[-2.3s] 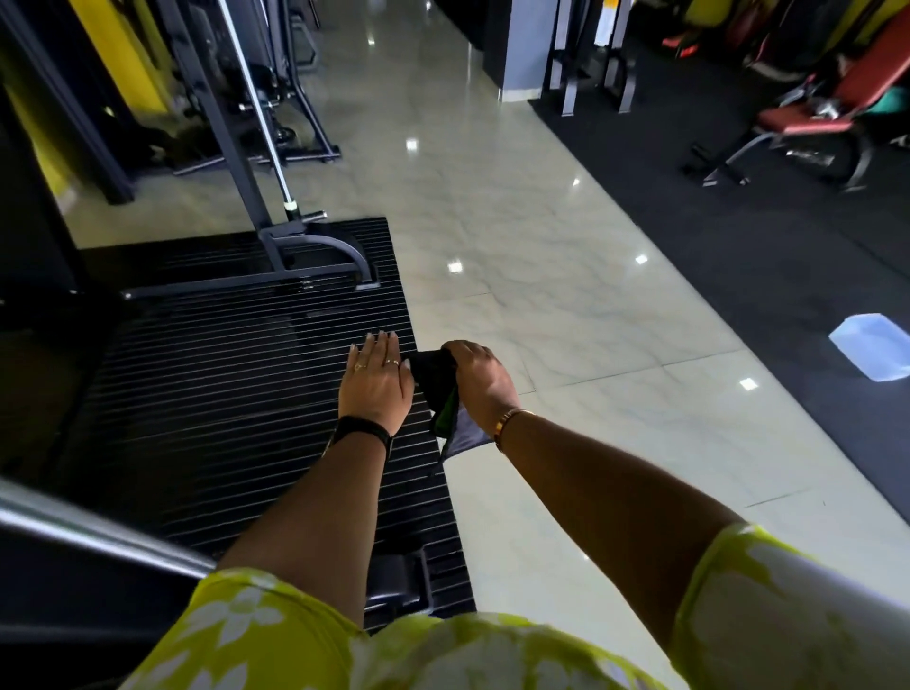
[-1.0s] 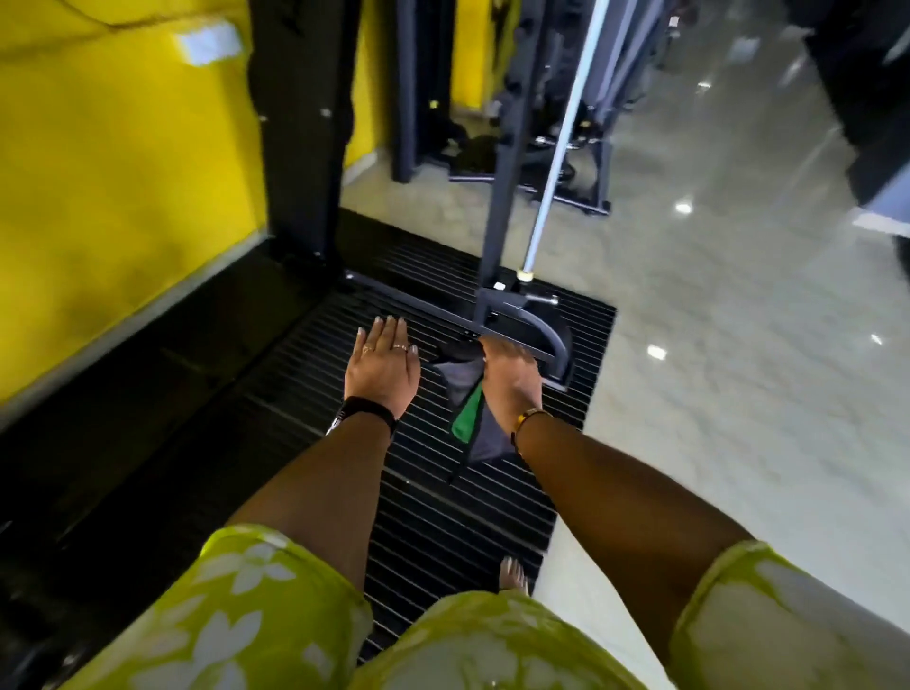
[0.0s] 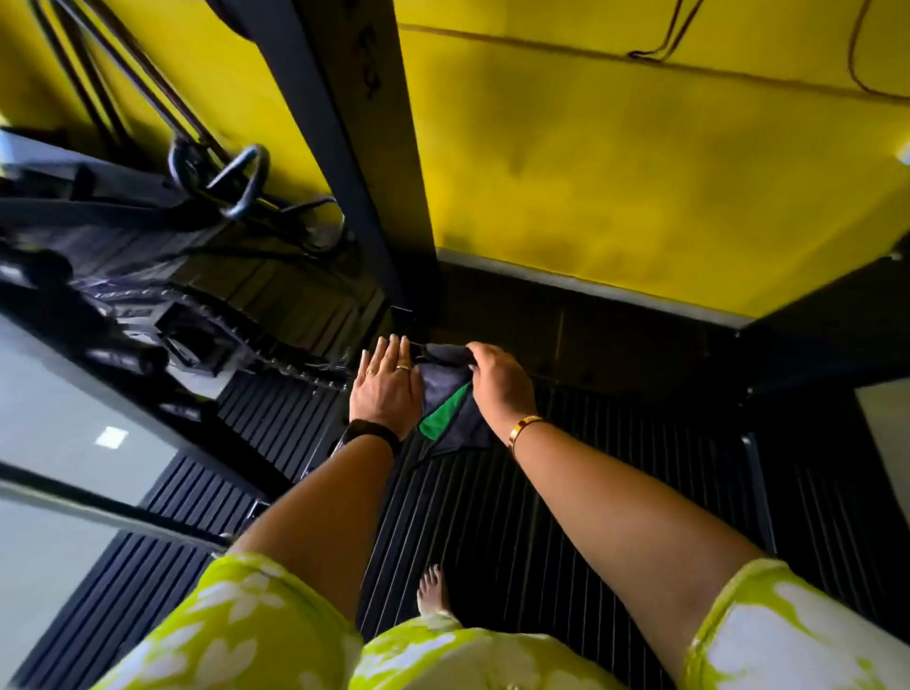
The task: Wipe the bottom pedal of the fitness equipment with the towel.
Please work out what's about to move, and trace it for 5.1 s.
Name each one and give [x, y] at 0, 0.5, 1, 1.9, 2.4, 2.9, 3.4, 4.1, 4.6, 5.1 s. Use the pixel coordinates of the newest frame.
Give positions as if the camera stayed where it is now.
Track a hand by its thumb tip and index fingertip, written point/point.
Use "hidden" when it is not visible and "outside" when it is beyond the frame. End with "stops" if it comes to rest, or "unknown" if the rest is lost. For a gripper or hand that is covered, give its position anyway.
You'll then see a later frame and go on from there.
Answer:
dark gray and green towel: [446, 398] [396, 307] [340, 257] [322, 399] [308, 462] [309, 460] [322, 439] [334, 425] [344, 399] [347, 384]
left hand: [413, 363]/[399, 332] [352, 285]/[335, 261] [296, 296]/[263, 287] [322, 446]/[312, 460] [305, 480]/[285, 474] [303, 483]/[280, 480] [316, 461]/[295, 473] [322, 465]/[301, 470] [330, 433]/[313, 429] [332, 433]/[313, 431]
right hand: [475, 362]/[471, 345] [411, 272]/[401, 266] [349, 237]/[338, 233] [305, 392]/[300, 384] [306, 463]/[297, 458] [309, 492]/[287, 491] [328, 466]/[308, 463] [345, 449]/[329, 445] [346, 426]/[328, 417] [339, 406]/[329, 392]

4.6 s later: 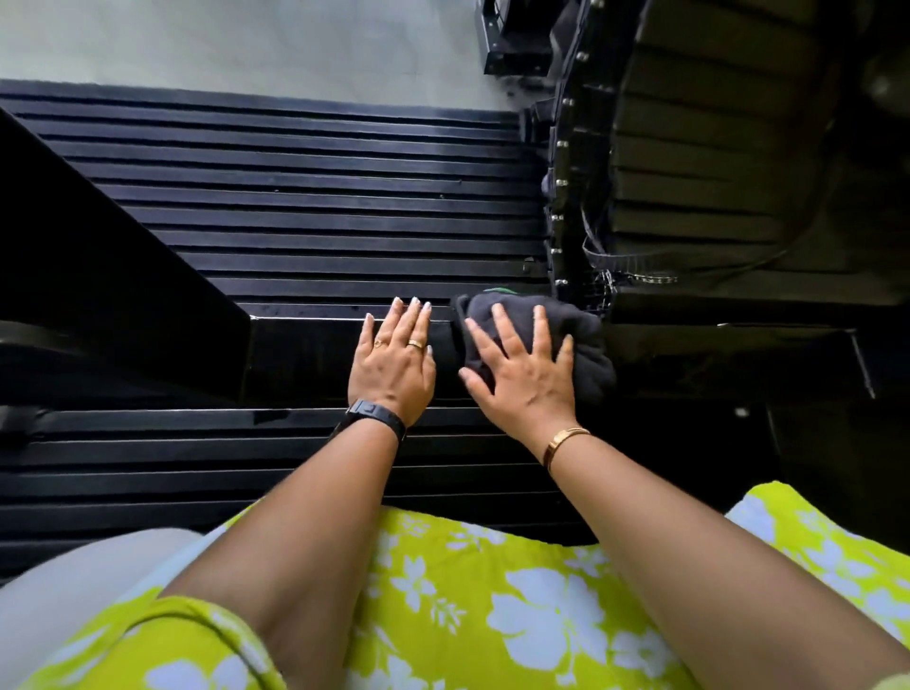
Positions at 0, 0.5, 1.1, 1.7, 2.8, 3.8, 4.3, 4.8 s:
dark gray and green towel: [529, 334] [575, 323] [597, 321] [622, 324] [651, 340] [813, 334] [807, 354] [745, 336]
left hand: [428, 341]/[423, 294] [429, 346]/[422, 298] [427, 346]/[423, 296] [429, 347]/[421, 308] [582, 367]/[590, 316] [620, 371]/[621, 330] stops
right hand: [460, 371]/[469, 317] [506, 332]/[534, 290] [544, 343]/[570, 308] [593, 380]/[595, 336] [617, 397]/[619, 337] [769, 348]/[807, 326] [767, 353]/[809, 330] [701, 345]/[735, 310]

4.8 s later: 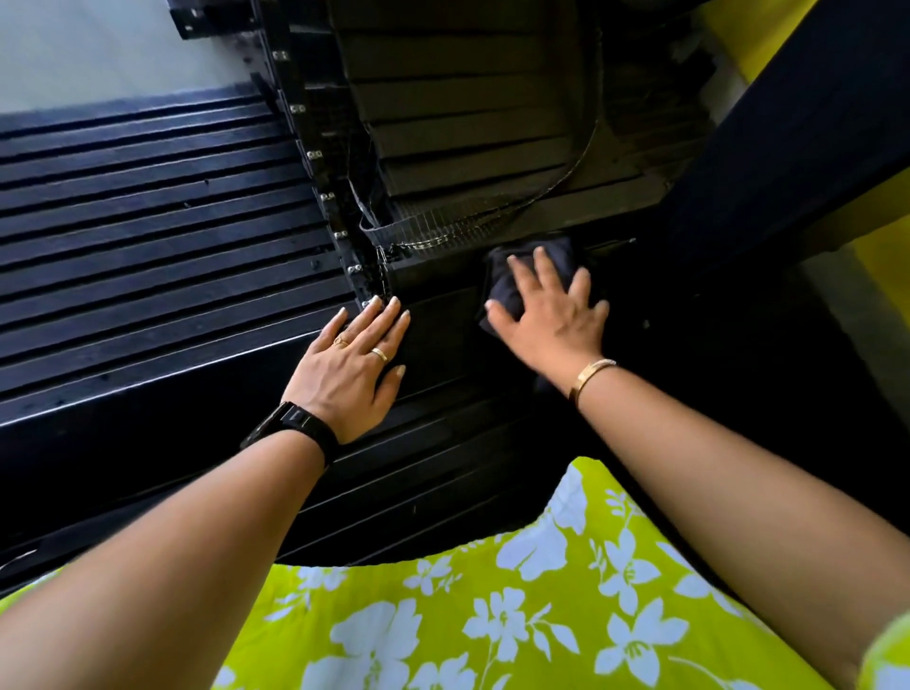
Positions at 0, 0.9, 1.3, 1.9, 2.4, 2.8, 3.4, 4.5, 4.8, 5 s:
dark gray and green towel: [530, 280] [595, 288] [485, 297] [542, 284] [463, 314] [244, 415] [221, 367] outside outside [151, 393]
left hand: [399, 365]/[400, 313] [402, 364]/[397, 311] [401, 365]/[396, 312] [398, 365]/[395, 312] [164, 387]/[143, 336] [111, 433]/[98, 378] [116, 433]/[102, 383] outside outside outside
right hand: [489, 304]/[516, 255] [571, 284]/[606, 247] [443, 336]/[472, 272] [495, 306]/[547, 271] [409, 339]/[456, 294] [274, 485]/[229, 426] [149, 421]/[159, 343] outside outside [83, 430]/[117, 370]

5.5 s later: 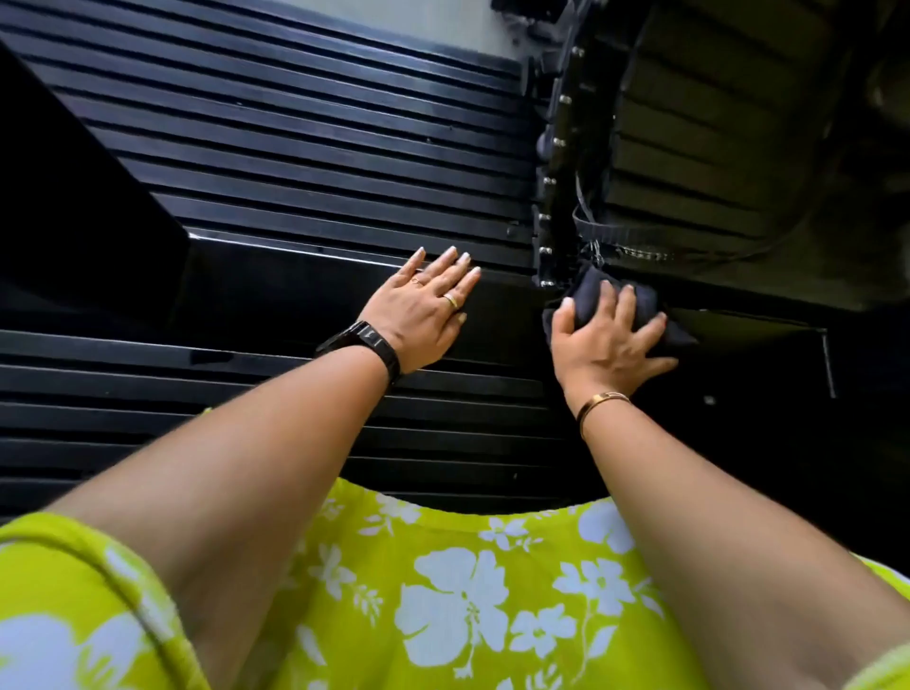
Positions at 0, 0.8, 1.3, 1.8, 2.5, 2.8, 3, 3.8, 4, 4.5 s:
dark gray and green towel: [611, 309] [639, 305] [639, 308] [473, 391] hidden hidden hidden hidden hidden hidden
left hand: [461, 306]/[475, 257] [463, 311]/[464, 275] [459, 309]/[466, 276] [399, 434]/[401, 377] unknown
right hand: [565, 303]/[606, 283] [584, 301]/[632, 290] [581, 302]/[622, 287] [465, 443]/[457, 418] unknown

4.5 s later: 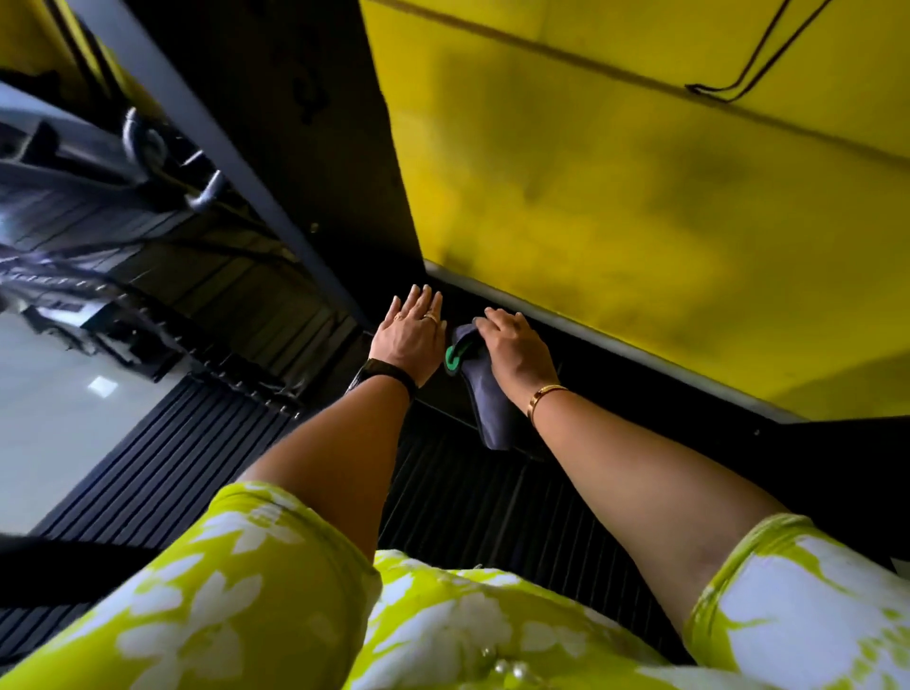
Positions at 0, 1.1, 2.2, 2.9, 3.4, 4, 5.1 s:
dark gray and green towel: [481, 381] [482, 327] [395, 361] [388, 374] [393, 374] [410, 385] [447, 398]
left hand: [440, 318]/[432, 285] [449, 286]/[452, 264] [371, 371]/[370, 356] [362, 377]/[359, 361] [358, 379]/[360, 361] [363, 378]/[360, 362] [412, 388]/[417, 377]
right hand: [495, 333]/[480, 307] [495, 309]/[501, 295] [402, 374]/[399, 366] [381, 390]/[370, 381] [388, 391]/[379, 374] [404, 405]/[396, 391] [439, 417]/[433, 403]

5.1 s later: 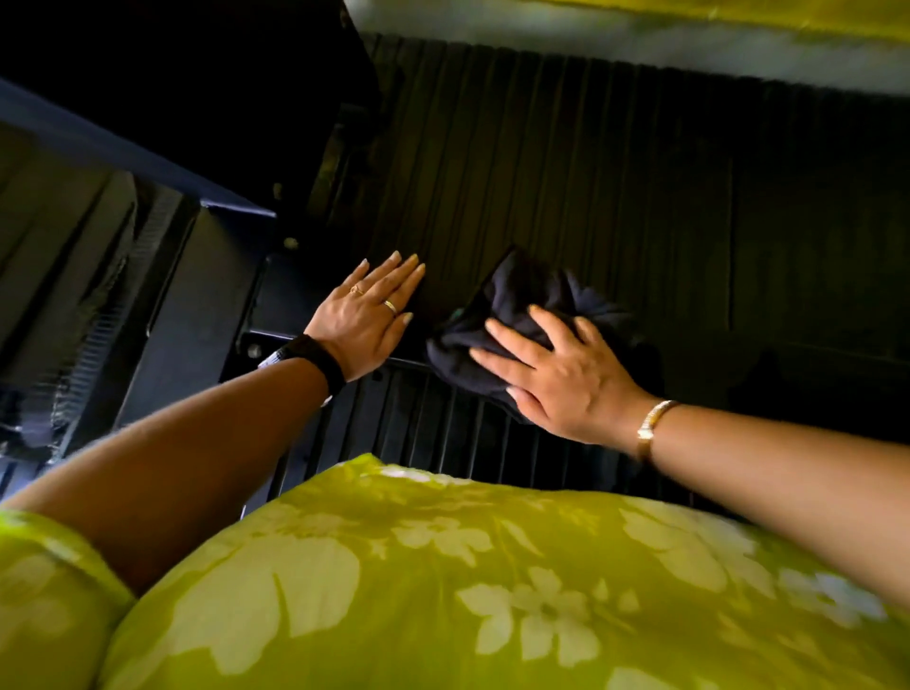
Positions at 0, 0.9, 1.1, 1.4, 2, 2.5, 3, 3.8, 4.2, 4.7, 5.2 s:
dark gray and green towel: [523, 320] [650, 328] [676, 370] [707, 345] [706, 350] [885, 425] [893, 399] [904, 409] [670, 558] outside hidden
left hand: [407, 315]/[413, 274] [552, 330]/[547, 283] [563, 331]/[560, 284] [561, 332]/[566, 282] [623, 318]/[609, 271] [781, 387]/[774, 332] [800, 386]/[789, 333] [792, 371]/[777, 326] [656, 473]/[633, 407] outside unknown
right hand: [511, 384]/[480, 344] [626, 361]/[627, 313] [674, 432]/[653, 370] [679, 385]/[688, 333] [662, 413]/[656, 350] [815, 465]/[824, 407] [834, 432]/[842, 367] [814, 374]/[860, 350] [703, 537]/[678, 520] outside unknown

